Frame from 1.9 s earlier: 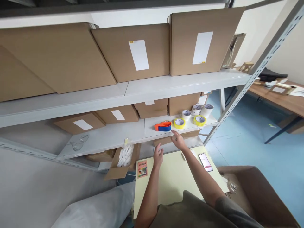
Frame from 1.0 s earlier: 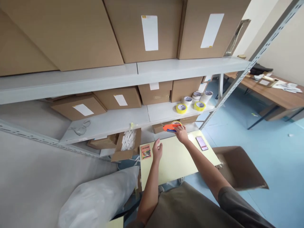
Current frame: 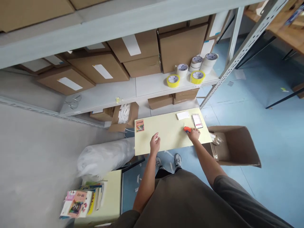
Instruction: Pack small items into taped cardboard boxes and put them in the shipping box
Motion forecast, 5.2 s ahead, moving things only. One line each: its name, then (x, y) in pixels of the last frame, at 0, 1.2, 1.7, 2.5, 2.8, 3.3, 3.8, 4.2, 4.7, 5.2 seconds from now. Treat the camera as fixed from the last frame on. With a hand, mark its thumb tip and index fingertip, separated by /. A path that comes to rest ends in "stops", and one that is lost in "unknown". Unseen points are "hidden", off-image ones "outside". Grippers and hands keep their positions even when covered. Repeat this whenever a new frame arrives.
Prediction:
small white foam sheet: hidden hidden (83, 184) (106, 145) (137, 131) (146, 130) (144, 125) (142, 119) (138, 124) (153, 125)
long white foam sheet: hidden hidden (84, 187) (101, 152) (131, 133) (139, 132) (118, 141) (76, 157) (60, 177) (70, 175)
left hand: (159, 137)/(158, 133) (87, 175)/(85, 173) (71, 193)/(74, 189) (88, 157)/(90, 156) (117, 136)/(119, 136) (127, 131)/(127, 131) (103, 139)/(104, 137) (51, 191)/(50, 190) (62, 182)/(48, 188) unknown
right hand: (188, 132)/(189, 130) (97, 168)/(95, 163) (92, 178)/(88, 174) (116, 140)/(118, 136) (148, 127)/(150, 124) (158, 122)/(160, 124) (153, 120)/(156, 121) (149, 123)/(154, 122) (144, 126)/(148, 125) (163, 129)/(163, 128)

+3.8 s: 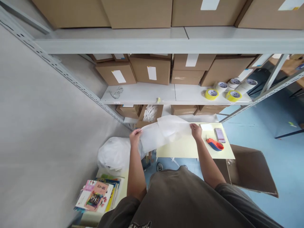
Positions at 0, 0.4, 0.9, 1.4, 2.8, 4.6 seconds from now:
small pink printed pack: (163, 128) (163, 128) (163, 128) (163, 128) (163, 128) (170, 137)
small white foam sheet: (175, 127) (172, 121) (170, 125) (185, 128) (180, 138) (185, 137)
long white foam sheet: (151, 136) (106, 144) (95, 160) (101, 161) stops
left hand: (141, 131)/(140, 130) (81, 173)/(80, 171) (97, 165)/(83, 169) unknown
right hand: (190, 124)/(189, 125) (185, 125)/(185, 126) (182, 127)/(181, 127) (198, 133)/(195, 133) (180, 134)/(179, 130) (173, 137)/(173, 137)

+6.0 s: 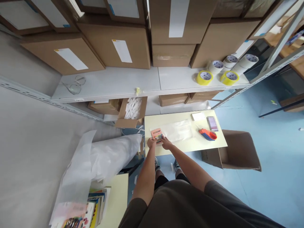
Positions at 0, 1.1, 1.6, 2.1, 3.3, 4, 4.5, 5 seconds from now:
small pink printed pack: (157, 136) (165, 133) (162, 134) (169, 132) (170, 136) (153, 127) (151, 125) (152, 127)
small white foam sheet: (175, 132) (175, 132) (169, 135) (171, 132) (169, 135) (153, 125) (151, 124) (152, 126)
left hand: (156, 140)/(154, 139) (172, 145)/(173, 140) (159, 139)/(159, 138) (174, 140)/(172, 137) (168, 140)/(168, 137) (151, 129)/(150, 124) (150, 129)/(147, 124) (163, 138)/(156, 132)
right hand: (163, 147)/(158, 138) (170, 138)/(168, 136) (164, 138)/(163, 136) (177, 134)/(174, 133) (175, 138)/(173, 137) (157, 125)/(155, 124) (157, 125)/(157, 121) (174, 131)/(171, 125)

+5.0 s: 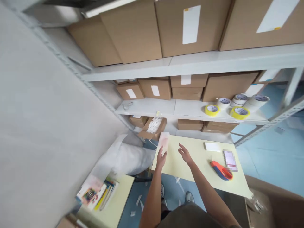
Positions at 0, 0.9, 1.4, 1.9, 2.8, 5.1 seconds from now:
small cardboard box with white labels: hidden outside outside outside (88, 223) (185, 149)
left hand: (167, 152)/(164, 146) outside outside outside outside unknown
right hand: (178, 150)/(178, 145) outside outside outside (123, 206)/(124, 193) (195, 157)/(196, 151)

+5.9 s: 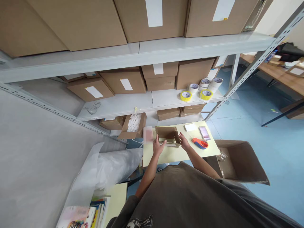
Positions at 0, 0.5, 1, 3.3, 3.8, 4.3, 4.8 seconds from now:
small cardboard box with white labels: (168, 137) (167, 137) (166, 138) (173, 137) (166, 142) (173, 141) (175, 140)
left hand: (165, 141)/(158, 135) (164, 143)/(162, 140) (160, 140)/(156, 134) (165, 135)/(163, 132) (160, 141)/(158, 138) (166, 139)/(163, 137) (167, 139)/(161, 136)

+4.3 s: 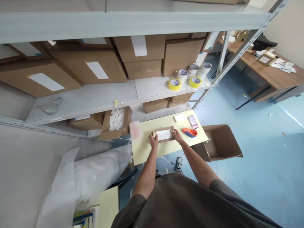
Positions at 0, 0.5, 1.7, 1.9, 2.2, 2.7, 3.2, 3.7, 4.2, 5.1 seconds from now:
orange and blue tape dispenser: (190, 132) (188, 130) (171, 135) (171, 135) (172, 134) (169, 133) (171, 132) (168, 133) (168, 133) (191, 128)
left hand: (156, 134)/(153, 132) (157, 133)/(151, 131) (158, 135)/(152, 132) (157, 135)/(153, 134) (162, 131)/(164, 135) (156, 133)/(158, 136) (150, 137)/(151, 136) unknown
right hand: (173, 130)/(173, 129) (191, 129)/(190, 126) (173, 140)/(173, 136) (173, 140)/(173, 136) (173, 139)/(173, 136) (170, 136)/(174, 134) (172, 135)/(175, 133) (167, 135)/(172, 133) (167, 135)/(171, 132) (190, 129)/(195, 128)

